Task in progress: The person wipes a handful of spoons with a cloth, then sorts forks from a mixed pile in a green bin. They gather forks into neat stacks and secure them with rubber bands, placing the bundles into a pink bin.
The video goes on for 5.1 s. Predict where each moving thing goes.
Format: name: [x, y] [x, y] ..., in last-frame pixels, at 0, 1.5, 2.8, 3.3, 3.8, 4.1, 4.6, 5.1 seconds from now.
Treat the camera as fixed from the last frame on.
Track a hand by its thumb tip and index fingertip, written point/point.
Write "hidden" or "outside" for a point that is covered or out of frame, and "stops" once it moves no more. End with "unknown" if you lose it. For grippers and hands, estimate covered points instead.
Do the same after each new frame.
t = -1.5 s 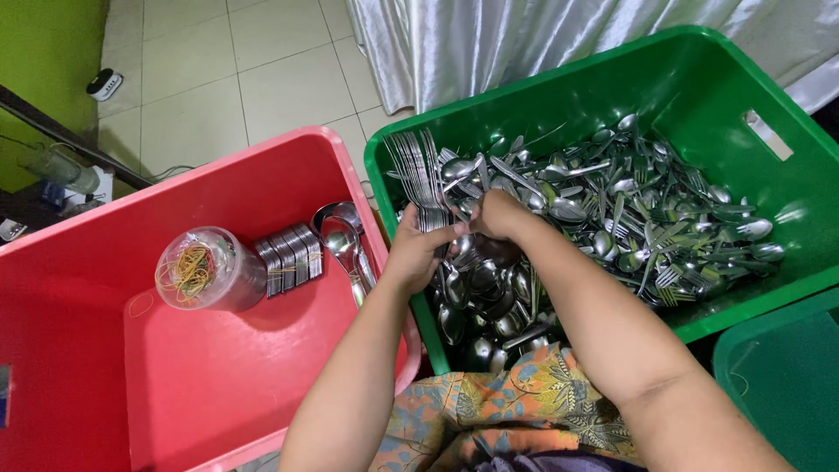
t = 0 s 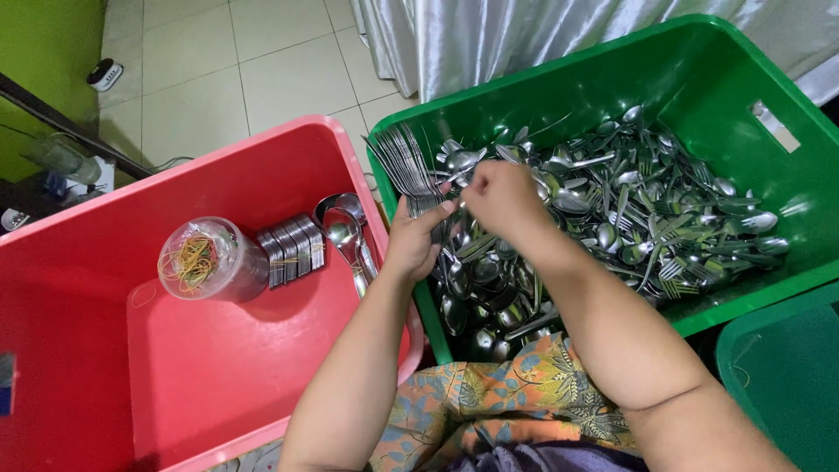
stack of metal spoons: [412, 177] [422, 168] [431, 177] [439, 176] [424, 173] [419, 174] [437, 175] [424, 172]
left hand: [451, 204]/[429, 190] [454, 222]/[432, 195] [463, 218]/[441, 194] [474, 236]/[450, 202] [456, 217]/[435, 196] [452, 211]/[430, 194] [471, 230]/[447, 200] [456, 214]/[442, 194]
right hand: [473, 194]/[479, 202] [539, 177]/[539, 173] [496, 152]/[501, 158] [462, 173]/[465, 172] [509, 187]/[518, 188] [514, 199]/[516, 199] [472, 175]/[479, 156] [525, 172]/[529, 166]

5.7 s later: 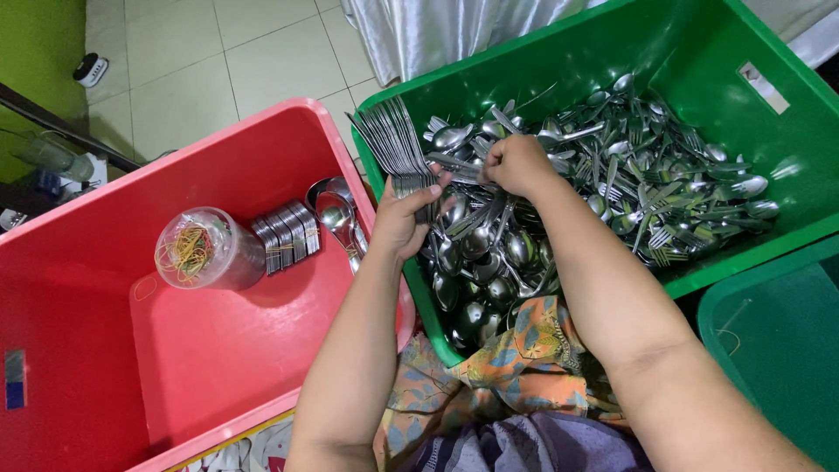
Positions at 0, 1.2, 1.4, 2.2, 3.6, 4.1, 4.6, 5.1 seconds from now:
stack of metal spoons: [401, 155] [405, 155] [398, 154] [401, 161] [393, 183] [413, 178] [462, 194] [440, 185]
left hand: [440, 192]/[416, 171] [449, 195]/[420, 172] [442, 189]/[413, 169] [448, 206]/[416, 183] [449, 222]/[413, 194] [463, 232]/[426, 202] [488, 267]/[474, 231] [478, 251]/[464, 213]
right hand: [494, 174]/[489, 177] [475, 168]/[473, 159] [487, 179]/[485, 181] [442, 165]/[442, 158] [464, 161]/[470, 158] [436, 176]/[434, 169] [443, 154]/[437, 133] [459, 133]/[445, 114]

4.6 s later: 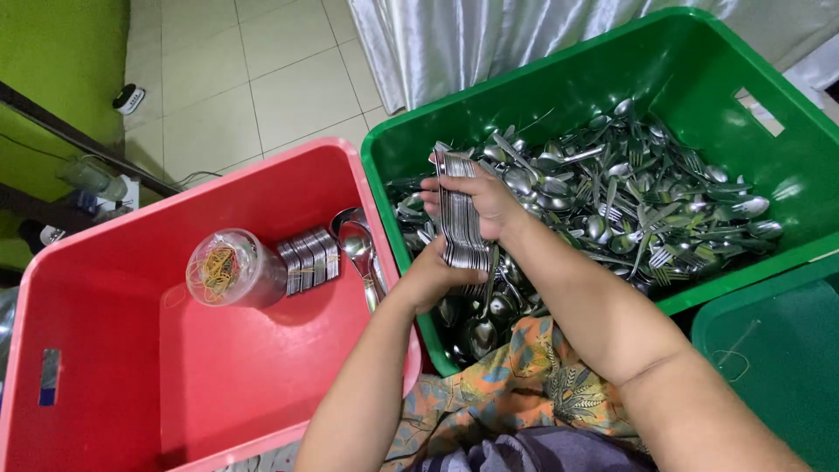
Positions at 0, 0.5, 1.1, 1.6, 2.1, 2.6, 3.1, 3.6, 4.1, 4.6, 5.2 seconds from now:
stack of metal spoons: [460, 212] [439, 204] [431, 201] [431, 202] [433, 200] [432, 201] [434, 200] [434, 200] [438, 200] stops
left hand: [485, 281]/[472, 247] [475, 266]/[463, 230] [465, 257]/[452, 218] [466, 254]/[453, 221] [462, 255]/[449, 228] [462, 255]/[450, 224] [458, 248]/[447, 228] [457, 248]/[446, 226] [460, 250]/[448, 224] [460, 249]/[448, 226] [461, 248]/[452, 219]
right hand: [441, 175]/[437, 156] [455, 156]/[443, 139] [448, 173]/[452, 159] [438, 179]/[447, 167] [444, 173]/[452, 165] [440, 180]/[447, 163] [436, 184]/[444, 175] stops

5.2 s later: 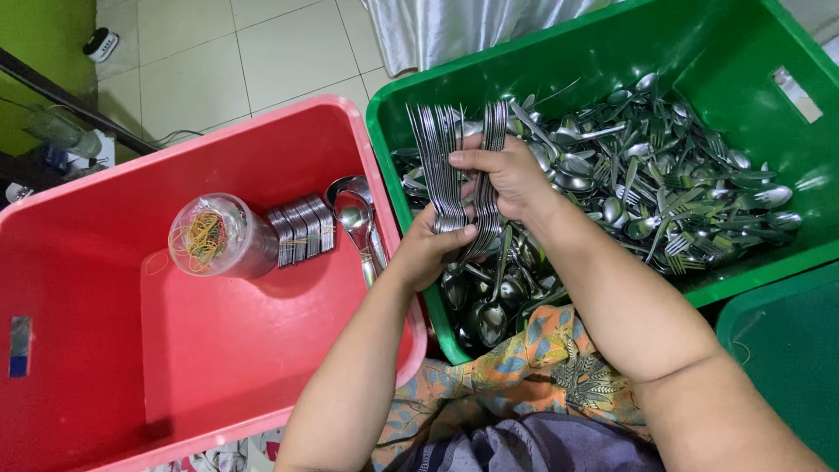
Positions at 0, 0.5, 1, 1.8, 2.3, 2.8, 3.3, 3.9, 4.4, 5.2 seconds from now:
stack of metal spoons: [460, 177] [463, 178] [465, 180] [471, 182] [474, 183] [475, 186] [479, 187] [477, 199] [480, 215] [385, 251]
left hand: [477, 229]/[468, 196] [477, 231]/[467, 192] [472, 229]/[462, 191] [472, 219]/[468, 191] [468, 215]/[467, 191] [471, 219]/[469, 194] [474, 219]/[478, 209] [483, 237]/[485, 234] [501, 255]/[501, 247] [415, 288]/[415, 278]
right hand: [453, 155]/[461, 145] [451, 161]/[466, 146] [457, 168]/[463, 141] [457, 161]/[463, 144] [450, 159]/[460, 148] [456, 162]/[460, 141] [455, 157]/[466, 150] [480, 140]/[444, 128] [465, 142]/[455, 183] [380, 211]/[371, 217]

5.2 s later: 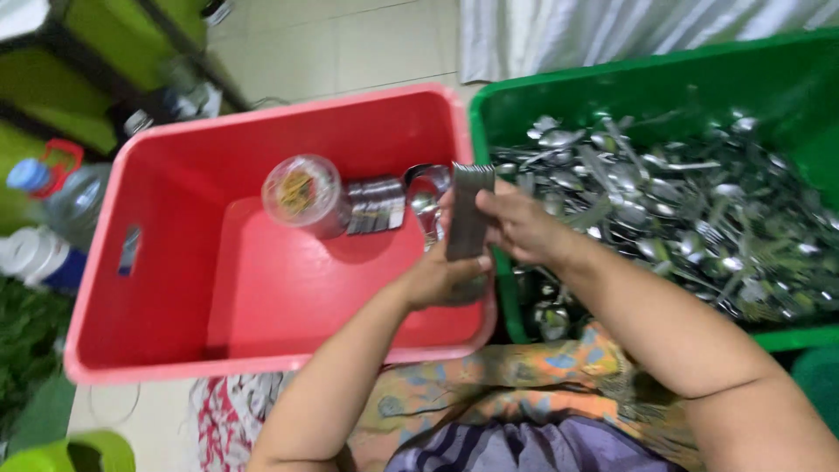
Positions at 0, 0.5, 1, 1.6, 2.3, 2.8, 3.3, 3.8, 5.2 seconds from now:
stack of metal spoons: [468, 229] [301, 212] [327, 209] [291, 210] [474, 217] [507, 213] [483, 203] [544, 283] [522, 238]
yellow rubber band: hidden hidden hidden hidden [498, 140] [502, 229] [532, 181] [532, 267] [524, 221]
left hand: [486, 270]/[487, 261] [360, 223]/[366, 220] [340, 207]/[357, 217] [340, 213]/[354, 224] [497, 242]/[499, 246] [538, 243]/[530, 241] [477, 186]/[512, 218] [539, 309]/[526, 333] [540, 284]/[541, 286]
right hand: [476, 190]/[464, 194] [338, 187]/[338, 184] [301, 173]/[303, 169] [303, 158]/[305, 156] [508, 162]/[498, 136] [509, 221]/[515, 215] [537, 168]/[575, 107] [512, 215]/[500, 222] [577, 156]/[529, 220]

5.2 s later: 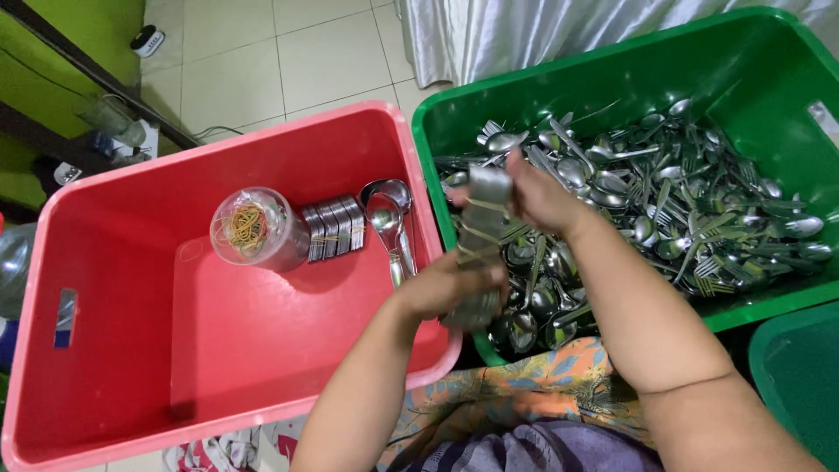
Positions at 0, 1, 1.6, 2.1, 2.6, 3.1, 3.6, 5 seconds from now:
stack of metal spoons: [481, 243] [345, 292] [386, 311] [394, 294] stops
yellow rubber band: [481, 226] [347, 272] [383, 297] [384, 302] hidden hidden hidden hidden
small bunch of metal spoons: hidden hidden hidden hidden hidden hidden [523, 158] [481, 153]
left hand: [504, 287]/[507, 288] [357, 315]/[355, 317] [403, 349]/[388, 354] [368, 252]/[359, 233] [486, 180]/[484, 170] [495, 182]/[495, 175] [526, 199]/[525, 195] [494, 181]/[504, 190]
right hand: [525, 156]/[488, 223] [477, 169]/[490, 178] [476, 175]/[492, 183] [535, 135]/[541, 140] [531, 182]/[530, 179] [560, 186]/[568, 183] [527, 186]/[532, 188] [559, 194]/[577, 188]

